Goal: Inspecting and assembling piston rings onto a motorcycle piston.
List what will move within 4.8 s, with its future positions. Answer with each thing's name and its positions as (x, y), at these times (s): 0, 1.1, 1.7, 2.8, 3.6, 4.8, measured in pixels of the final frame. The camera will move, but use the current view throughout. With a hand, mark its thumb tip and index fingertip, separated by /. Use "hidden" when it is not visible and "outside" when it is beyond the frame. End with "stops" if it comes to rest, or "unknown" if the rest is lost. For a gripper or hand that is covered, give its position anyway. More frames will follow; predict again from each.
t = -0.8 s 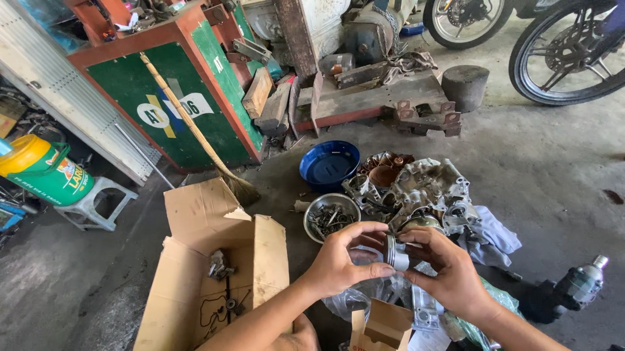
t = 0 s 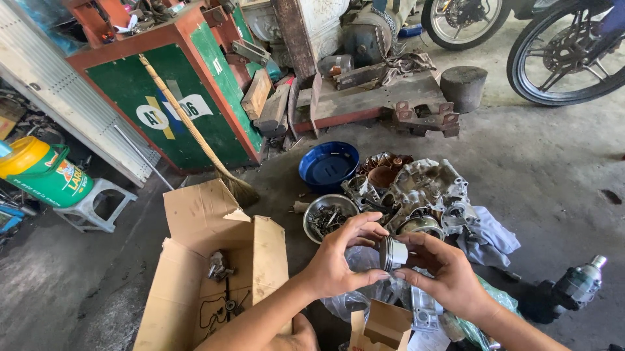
silver motorcycle piston: (394, 254) (393, 255) (392, 257) (394, 256) (394, 257) (348, 229)
left hand: (382, 280)/(378, 215) (381, 275)/(374, 209) (381, 280)/(371, 207) (377, 278)/(373, 212) (389, 282)/(390, 233) (350, 250)/(348, 215)
right hand: (400, 279)/(397, 242) (400, 280)/(397, 244) (400, 281)/(397, 245) (400, 280)/(397, 243) (401, 281)/(398, 244) (461, 244)/(468, 249)

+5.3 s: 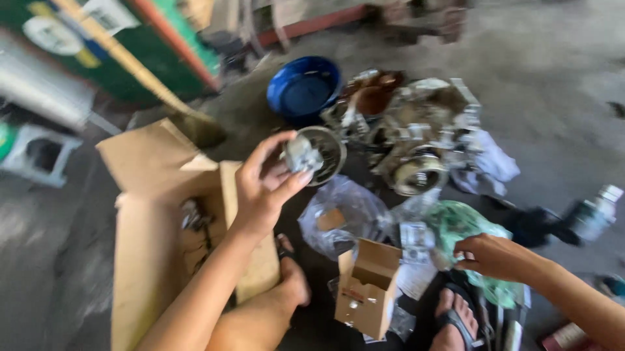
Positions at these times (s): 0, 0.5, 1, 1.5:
silver motorcycle piston: (302, 155) (203, 188) (158, 261) (164, 270)
left hand: (303, 180)/(291, 137) (217, 210)/(187, 177) (173, 264)/(144, 258) (182, 272)/(152, 271)
right hand: (459, 263)/(463, 262) (385, 268)/(381, 246) (286, 235)/(292, 223) (262, 219)/(263, 219)

